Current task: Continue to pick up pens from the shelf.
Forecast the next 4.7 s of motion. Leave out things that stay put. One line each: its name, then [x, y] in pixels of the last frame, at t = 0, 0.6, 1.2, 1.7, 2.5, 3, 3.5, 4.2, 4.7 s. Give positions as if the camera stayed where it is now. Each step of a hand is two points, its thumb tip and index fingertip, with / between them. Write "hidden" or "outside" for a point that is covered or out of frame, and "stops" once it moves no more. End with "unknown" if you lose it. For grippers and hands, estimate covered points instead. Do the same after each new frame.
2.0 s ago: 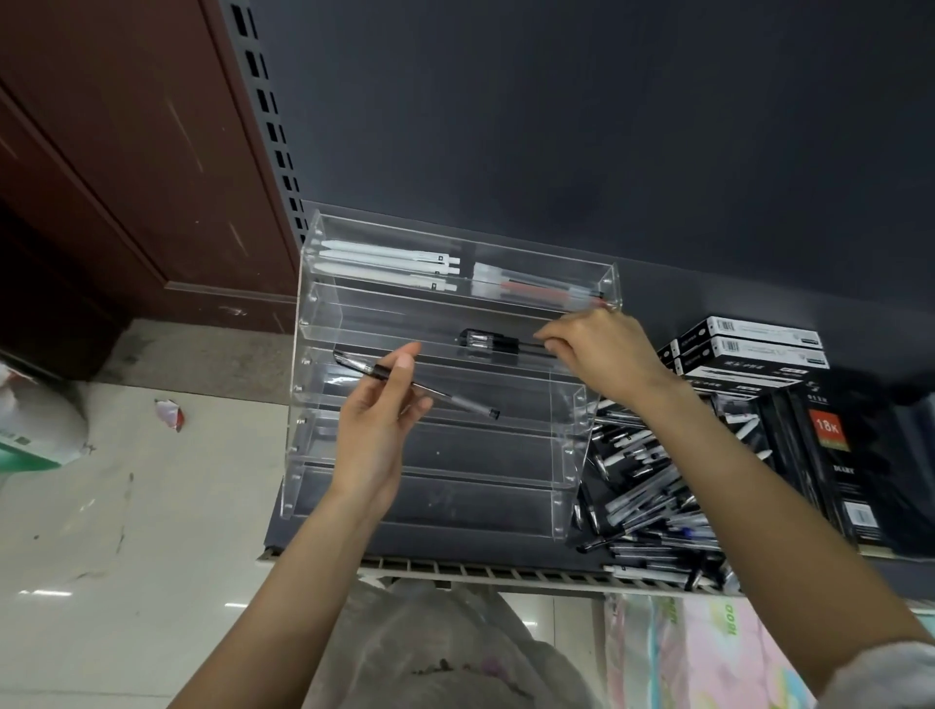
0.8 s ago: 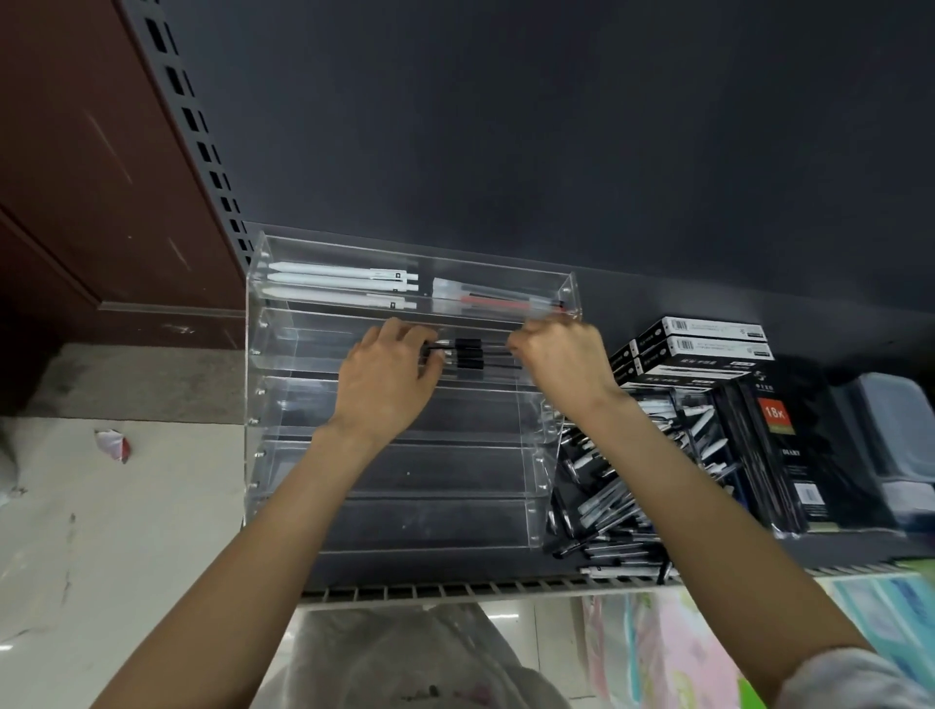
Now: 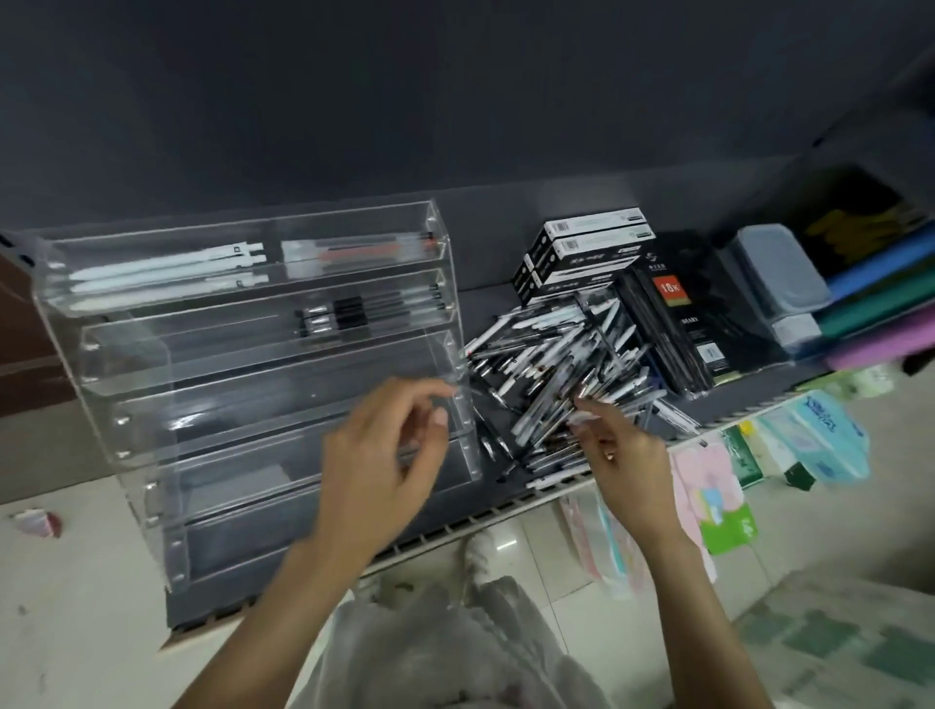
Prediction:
bunch of black and white pens: hidden hidden hidden [502, 336] [578, 320] [611, 355] [600, 368] [341, 404] [258, 440]
white pen: hidden hidden hidden hidden [584, 306] [617, 352] [602, 351] [361, 394] [275, 425]
left hand: [440, 408]/[452, 387] [514, 350]/[486, 314] [508, 354]/[487, 340] [508, 343]/[490, 332] [595, 315]/[602, 318] [627, 341]/[635, 347] [623, 378]/[630, 374] [381, 407]/[404, 378] [299, 439]/[327, 419]
right hand: [581, 428]/[573, 403] [626, 376]/[620, 346] [603, 368]/[592, 332] [598, 363]/[583, 331] [619, 314]/[598, 294] [602, 316]/[597, 334] [597, 323]/[592, 326] [441, 399]/[445, 383] [361, 427]/[363, 429]

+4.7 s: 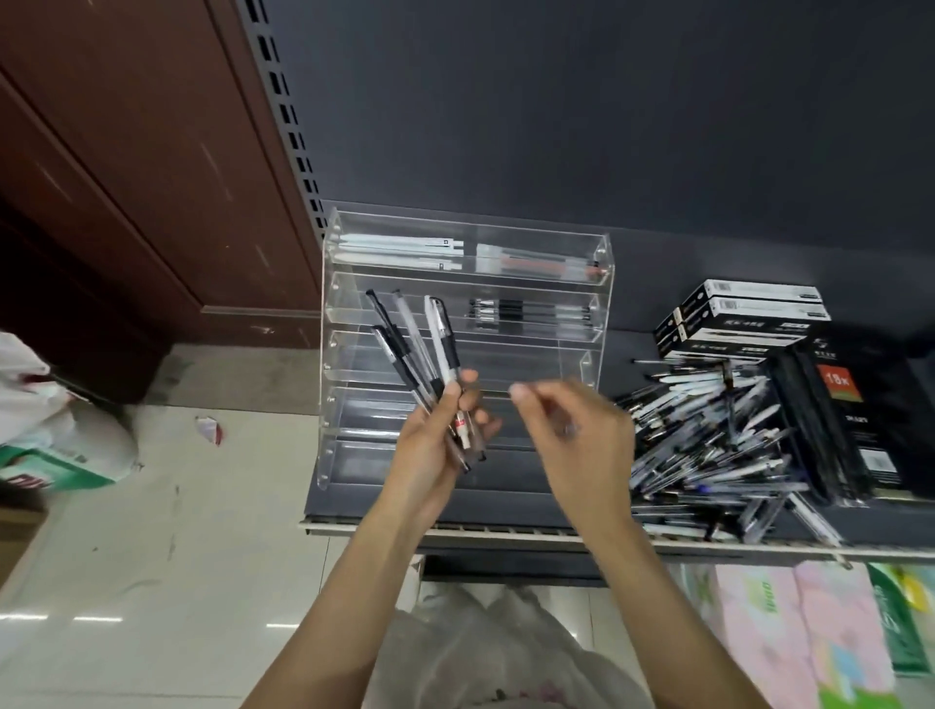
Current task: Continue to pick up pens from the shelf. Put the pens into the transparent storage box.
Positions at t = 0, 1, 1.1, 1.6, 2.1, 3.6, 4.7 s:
bunch of black and white pens: [431, 373] [469, 382] [480, 385] [496, 407] [545, 460] [375, 374] [415, 372]
white pen: [446, 365] [469, 365] [478, 373] [508, 388] [561, 429] [377, 361] [421, 356]
black gel pen: hidden hidden hidden hidden hidden [401, 355] [525, 303]
left hand: [460, 381]/[482, 375] [484, 389]/[514, 384] [486, 387]/[524, 379] [523, 424]/[546, 439] [595, 482]/[605, 491] [403, 362]/[428, 343] [449, 358]/[468, 344]
right hand: [514, 380]/[511, 387] [543, 409]/[550, 419] [528, 420]/[534, 436] [549, 398]/[546, 358] [516, 432]/[492, 415] [442, 375]/[441, 365] [580, 319]/[571, 309]

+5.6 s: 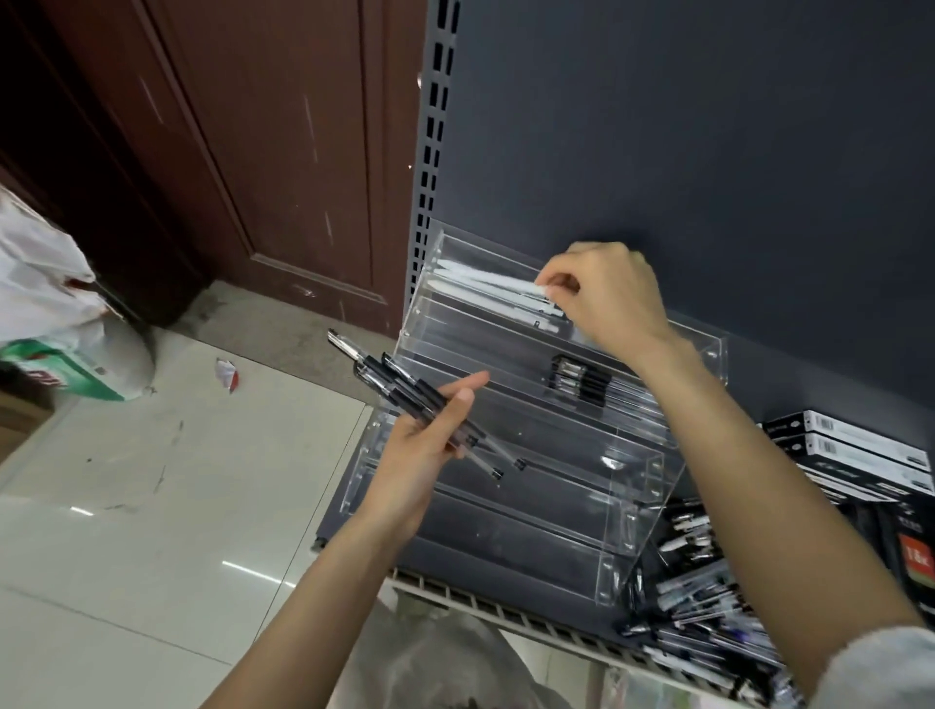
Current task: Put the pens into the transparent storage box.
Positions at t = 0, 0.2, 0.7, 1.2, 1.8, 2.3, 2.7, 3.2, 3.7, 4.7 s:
bunch of black and white pens: [424, 402] [418, 403] [429, 404] [476, 412] [482, 443] [496, 447] [505, 444] [487, 449] [493, 444] [603, 393]
black gel pen: hidden hidden hidden [512, 430] [612, 383] [607, 379] [630, 387] [630, 387] hidden hidden
black gel pen: hidden hidden hidden hidden hidden hidden [510, 438] [594, 394] [608, 381] [615, 382]
left hand: [472, 391]/[492, 374] [464, 388]/[486, 373] [477, 391]/[496, 384] [546, 419]/[553, 411] [551, 451]/[560, 445] [568, 464]/[554, 449] [582, 470]/[570, 465] [543, 452]/[537, 442] [527, 454]/[536, 442] [542, 383]/[545, 348]
right hand: [552, 284]/[538, 283] [534, 288]/[520, 289] [540, 279]/[522, 284] [534, 458]/[540, 444] [638, 410]/[635, 396] [645, 400]/[646, 392] [582, 474]/[575, 459] [660, 442]/[663, 427] [705, 449]/[696, 451] [673, 431]/[659, 417]

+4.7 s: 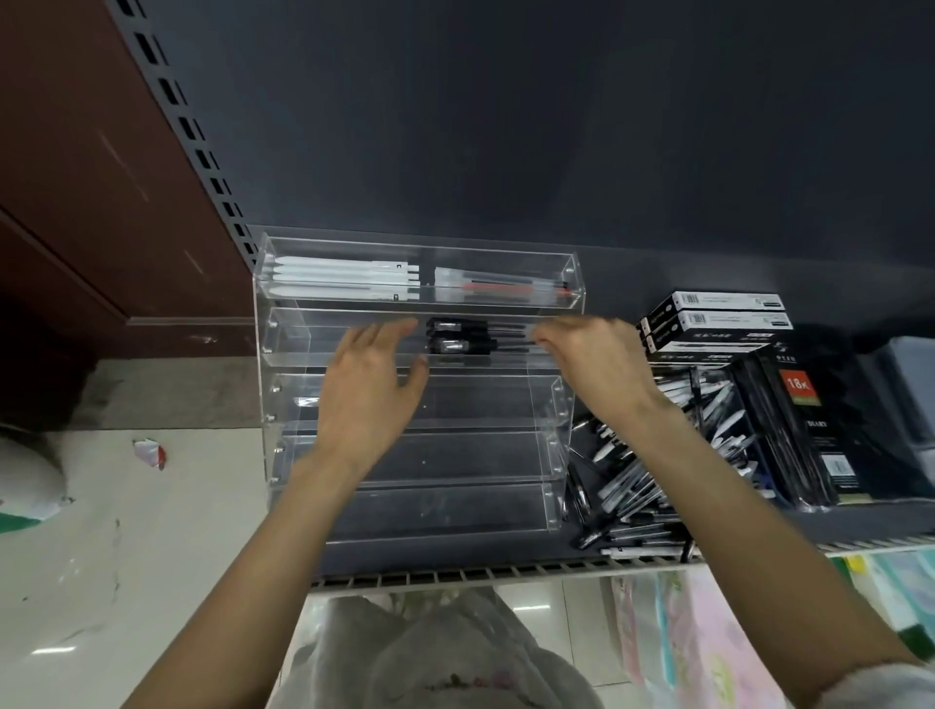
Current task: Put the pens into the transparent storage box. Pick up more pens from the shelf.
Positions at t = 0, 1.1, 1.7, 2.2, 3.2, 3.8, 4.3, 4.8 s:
bunch of black pens: hidden hidden hidden [580, 418] [600, 399] [693, 447] [630, 491] [462, 512]
left hand: [417, 353]/[411, 318] [642, 482]/[640, 445] [603, 467]/[556, 427] [606, 442]/[568, 431] [621, 411]/[608, 395] [700, 427]/[713, 418] [646, 463]/[662, 459] [490, 474]/[517, 488]
right hand: [560, 354]/[541, 346] [729, 549]/[741, 515] [666, 526]/[659, 462] [668, 519]/[659, 461] [657, 518]/[658, 458] [739, 421]/[722, 390] [649, 365]/[628, 363] [470, 447]/[458, 396]

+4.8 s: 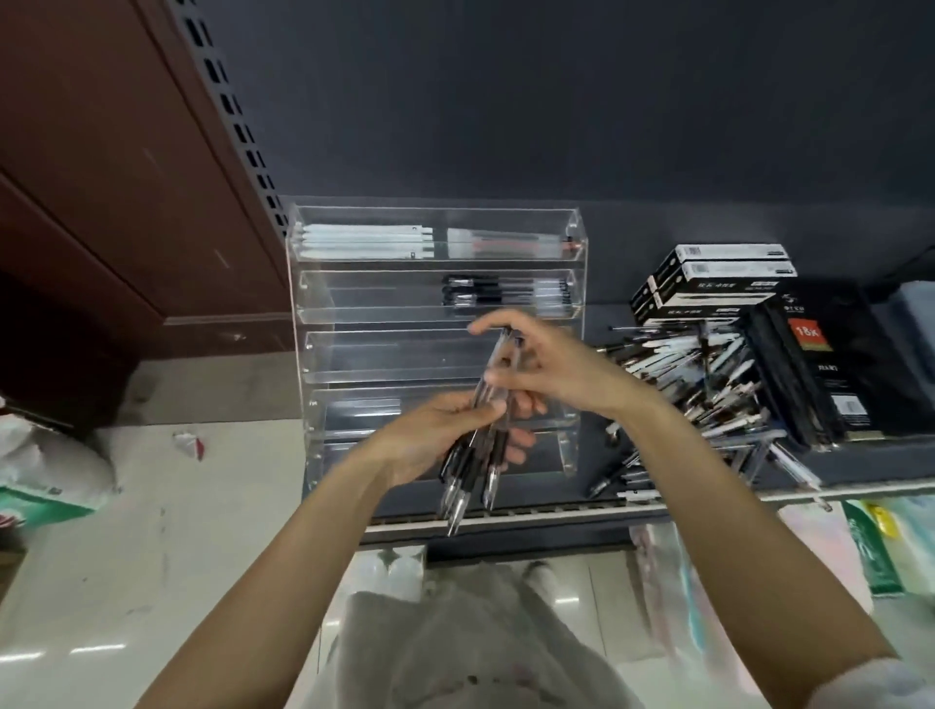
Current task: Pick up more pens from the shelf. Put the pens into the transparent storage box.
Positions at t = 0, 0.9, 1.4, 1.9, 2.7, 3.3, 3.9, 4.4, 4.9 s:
bunch of black pens: [479, 436] [435, 368] [398, 398] [383, 395] [357, 378] [387, 378] [396, 378] [400, 398] [436, 380]
black gel pen: hidden hidden hidden [393, 377] [472, 349] [490, 368] [490, 368] hidden hidden
black gel pen: hidden hidden hidden hidden hidden hidden [493, 337] [501, 360] [488, 356]
left hand: [504, 401]/[528, 413] [342, 324]/[356, 288] [400, 389]/[419, 381] [393, 389]/[402, 390] [354, 360]/[363, 349] [386, 362]/[394, 349] [396, 356]/[408, 344] [399, 377]/[409, 368] [458, 372]/[461, 359]
right hand: [484, 376]/[472, 333] [486, 376]/[492, 384] [436, 398]/[443, 402] [429, 395]/[419, 383] [508, 349]/[496, 344] [518, 333]/[492, 324] [516, 346]/[501, 331] [529, 352]/[500, 348] [478, 386]/[472, 371]

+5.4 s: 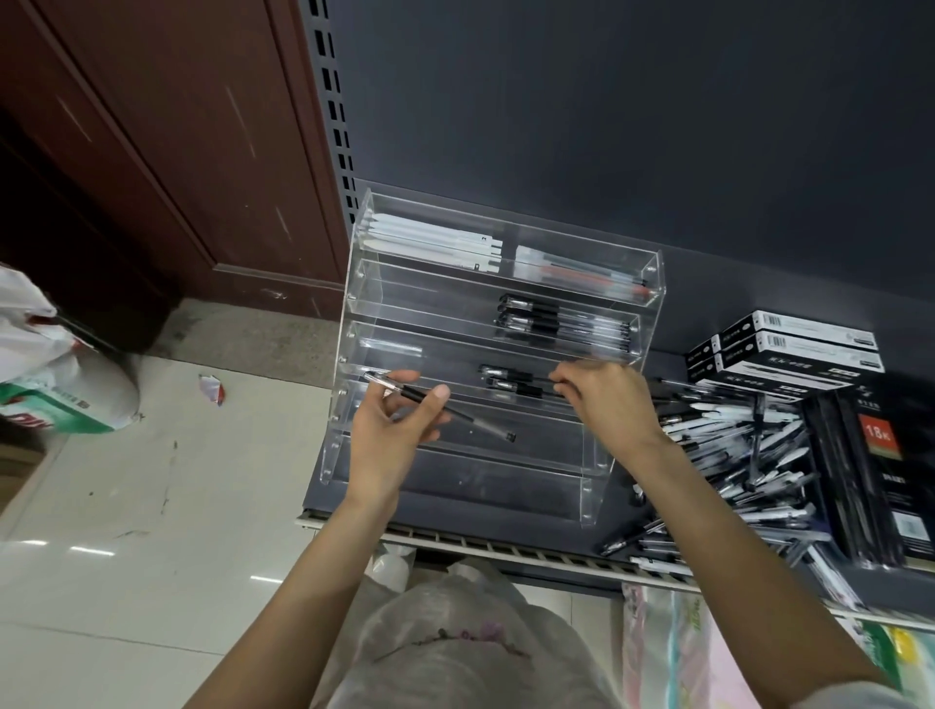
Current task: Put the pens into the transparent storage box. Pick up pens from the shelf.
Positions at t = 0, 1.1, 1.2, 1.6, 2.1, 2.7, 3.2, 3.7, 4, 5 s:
bunch of black pens: [435, 405] [543, 383] stops
bunch of black and white pens: hidden hidden hidden hidden hidden hidden [671, 406] [680, 405] [701, 409] [747, 431]
left hand: [440, 387]/[421, 374] [495, 371]/[493, 351] [494, 371]/[491, 350] [495, 376]/[493, 355] [487, 379]/[484, 355] [699, 473]/[700, 455] [699, 453]/[679, 421] [713, 447]/[687, 420] [723, 440]/[703, 427] [748, 454]/[748, 471]
right hand: [559, 381]/[555, 381] [600, 414]/[577, 393] [597, 420]/[577, 393] [597, 392]/[570, 380] [589, 407]/[573, 387] [763, 567]/[769, 534] [763, 503]/[764, 458] [756, 505]/[756, 465] [737, 446]/[737, 401] [764, 431]/[803, 365]

